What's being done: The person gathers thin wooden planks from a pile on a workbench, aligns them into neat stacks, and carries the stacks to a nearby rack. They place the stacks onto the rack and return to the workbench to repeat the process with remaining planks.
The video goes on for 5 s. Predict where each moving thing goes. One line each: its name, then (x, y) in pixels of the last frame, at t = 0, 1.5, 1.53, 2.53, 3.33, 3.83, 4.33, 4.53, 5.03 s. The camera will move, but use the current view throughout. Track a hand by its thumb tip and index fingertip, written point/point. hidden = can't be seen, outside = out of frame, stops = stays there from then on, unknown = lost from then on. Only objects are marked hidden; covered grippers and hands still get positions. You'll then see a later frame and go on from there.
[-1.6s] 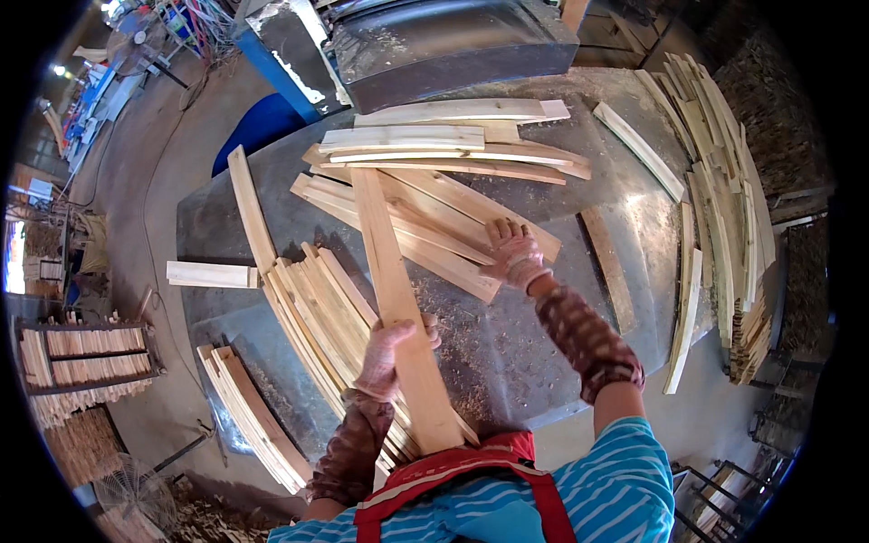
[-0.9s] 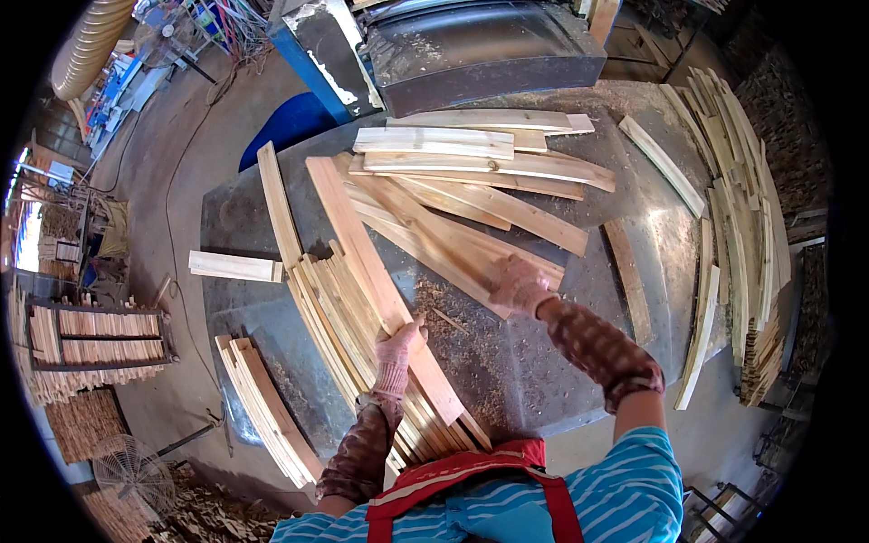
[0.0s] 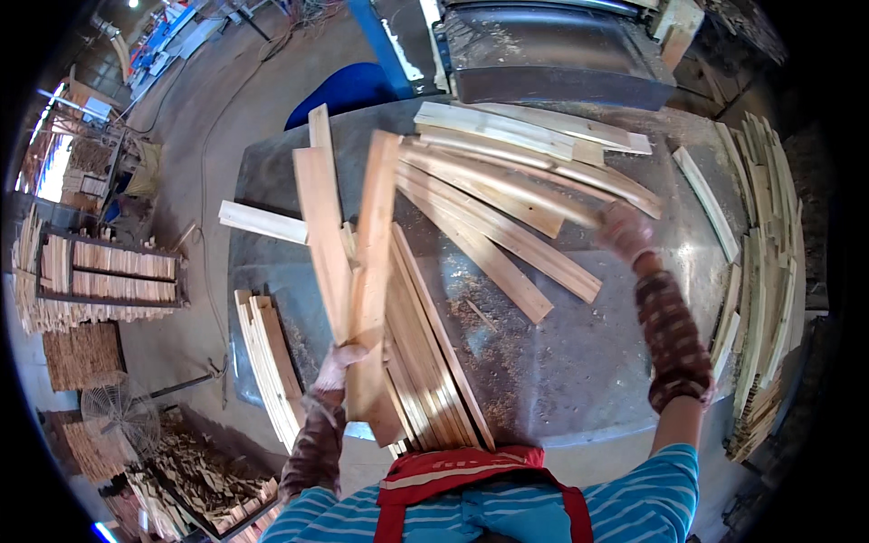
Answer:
wooden plank with dark knot: (546, 162) (546, 162) (546, 162) (453, 254) (398, 249) (311, 347) hidden hidden hidden
light brown wooden plank: (543, 180) (543, 180) (543, 180) (516, 179) (429, 261) (332, 354) hidden hidden hidden
wide pale wooden plank: (492, 198) (492, 198) (492, 198) (492, 198) (471, 193) (473, 311) (439, 281) (336, 283) (335, 271)
left hand: (361, 353)/(375, 334) (362, 364)/(350, 356) (363, 357)/(347, 348) (472, 312)/(472, 296) (420, 342)/(412, 325) (361, 424)/(356, 415) (403, 364)/(389, 342) (432, 327)/(426, 308) (380, 328)/(392, 319)
right hand: (593, 229)/(598, 222) (567, 222)/(579, 196) (583, 208)/(592, 182) (576, 229)/(573, 216) (511, 240)/(519, 216) (496, 399)/(519, 375) (491, 372)/(513, 337) (445, 360)/(456, 322) (549, 158)/(551, 123)

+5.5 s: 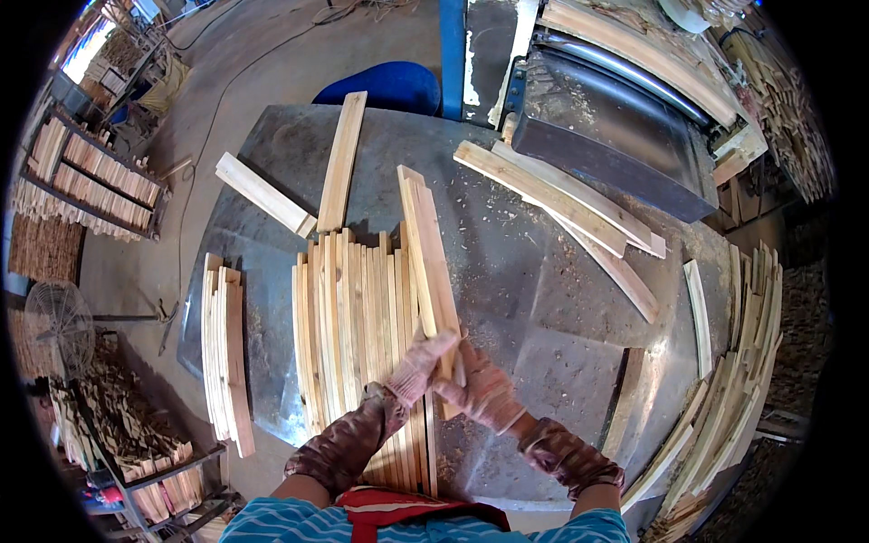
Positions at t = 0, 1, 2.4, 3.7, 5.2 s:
yellowish wooden plank: (543, 195) (529, 197) (511, 303) stops
small stack of pale planks: (225, 353) (221, 347) (229, 355) (213, 362) (219, 335)
thin bundle of planks: hidden hidden hidden (261, 353) (270, 320)
left hand: (448, 337)/(441, 320) (256, 389)/(231, 375) (267, 445)/(261, 445) (283, 440)/(266, 423) (244, 385)/(216, 365)
right hand: (444, 373)/(462, 337) (556, 259)/(578, 232) (248, 382)/(266, 373) (260, 368)/(275, 372) (261, 377)/(276, 367)

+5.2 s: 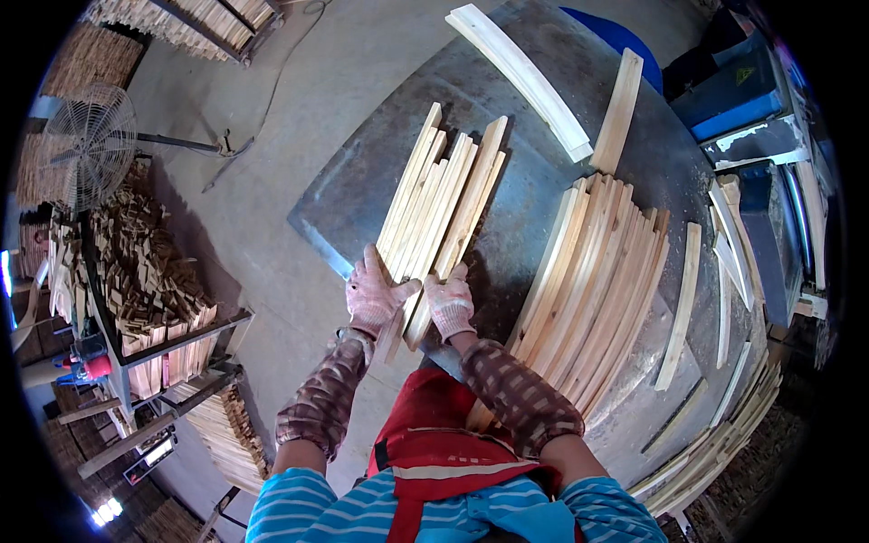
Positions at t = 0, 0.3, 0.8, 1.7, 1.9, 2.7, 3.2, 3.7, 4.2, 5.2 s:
small stack of pale planks: (422, 217) (418, 220) (418, 223) (417, 222) (414, 216) (415, 215) (419, 214) (410, 231) (418, 235) (409, 200)
thin bundle of planks: (468, 217) (459, 230) (453, 230) (475, 255) (473, 253) (480, 255) (336, 213) (377, 220) (385, 221) hidden
left hand: (415, 288)/(369, 248) (409, 287)/(366, 246) (410, 288)/(372, 248) (414, 290)/(376, 247) (412, 291)/(377, 248) (411, 288)/(382, 244) (344, 259)/(340, 225) (380, 234)/(376, 214) (382, 242)/(381, 226) (417, 253)/(419, 246)
right hand: (428, 280)/(449, 272) (424, 293)/(445, 290) (414, 271)/(445, 266) (461, 283)/(473, 284) (456, 281)/(474, 285) (463, 282)/(476, 285) (349, 311)/(364, 264) (401, 283)/(418, 260) (415, 287)/(440, 262) (461, 289)/(468, 285)

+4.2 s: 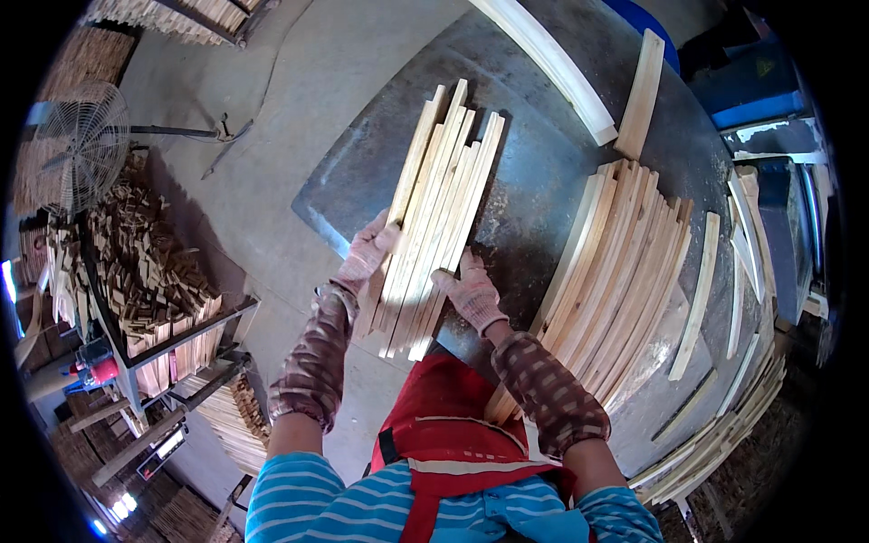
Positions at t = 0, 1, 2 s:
small stack of pale planks: (441, 220) (434, 183) (433, 194)
thin bundle of planks: hidden (500, 249) (487, 221)
left hand: (401, 227)/(399, 208) (442, 241)/(443, 233) (442, 250)/(396, 206)
right hand: (437, 276)/(461, 248) (486, 278)/(492, 274) (466, 275)/(505, 247)

